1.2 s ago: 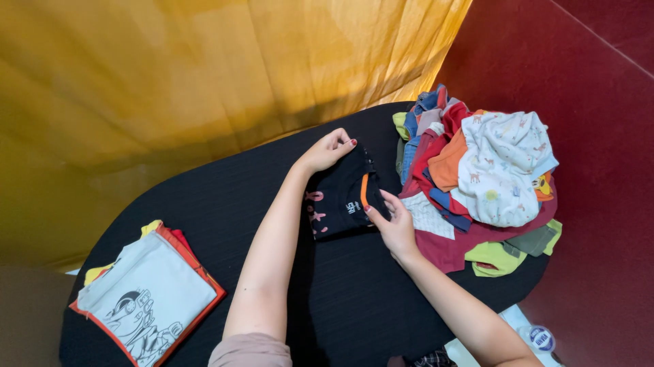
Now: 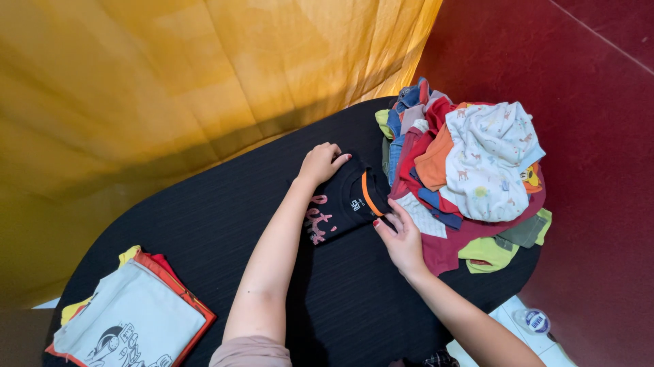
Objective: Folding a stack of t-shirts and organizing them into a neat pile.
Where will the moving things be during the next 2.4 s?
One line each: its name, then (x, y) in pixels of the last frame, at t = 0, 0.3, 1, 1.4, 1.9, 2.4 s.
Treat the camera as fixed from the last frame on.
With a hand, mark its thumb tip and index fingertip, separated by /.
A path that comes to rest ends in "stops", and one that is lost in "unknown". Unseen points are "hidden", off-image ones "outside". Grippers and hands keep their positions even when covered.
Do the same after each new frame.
black t-shirt with orange collar and pink lettering: (341, 202) (340, 202) (326, 190) (314, 189) (303, 194) (292, 214)
left hand: (349, 156)/(340, 156) (347, 153)/(337, 153) (315, 142)/(307, 146) (287, 156)/(279, 162) (270, 180)/(253, 183) (257, 209)/(242, 211)
right hand: (374, 224)/(391, 199) (376, 229)/(393, 207) (358, 194)/(376, 175) (340, 171)/(354, 155) (312, 161)/(321, 145) (295, 179)/(299, 159)

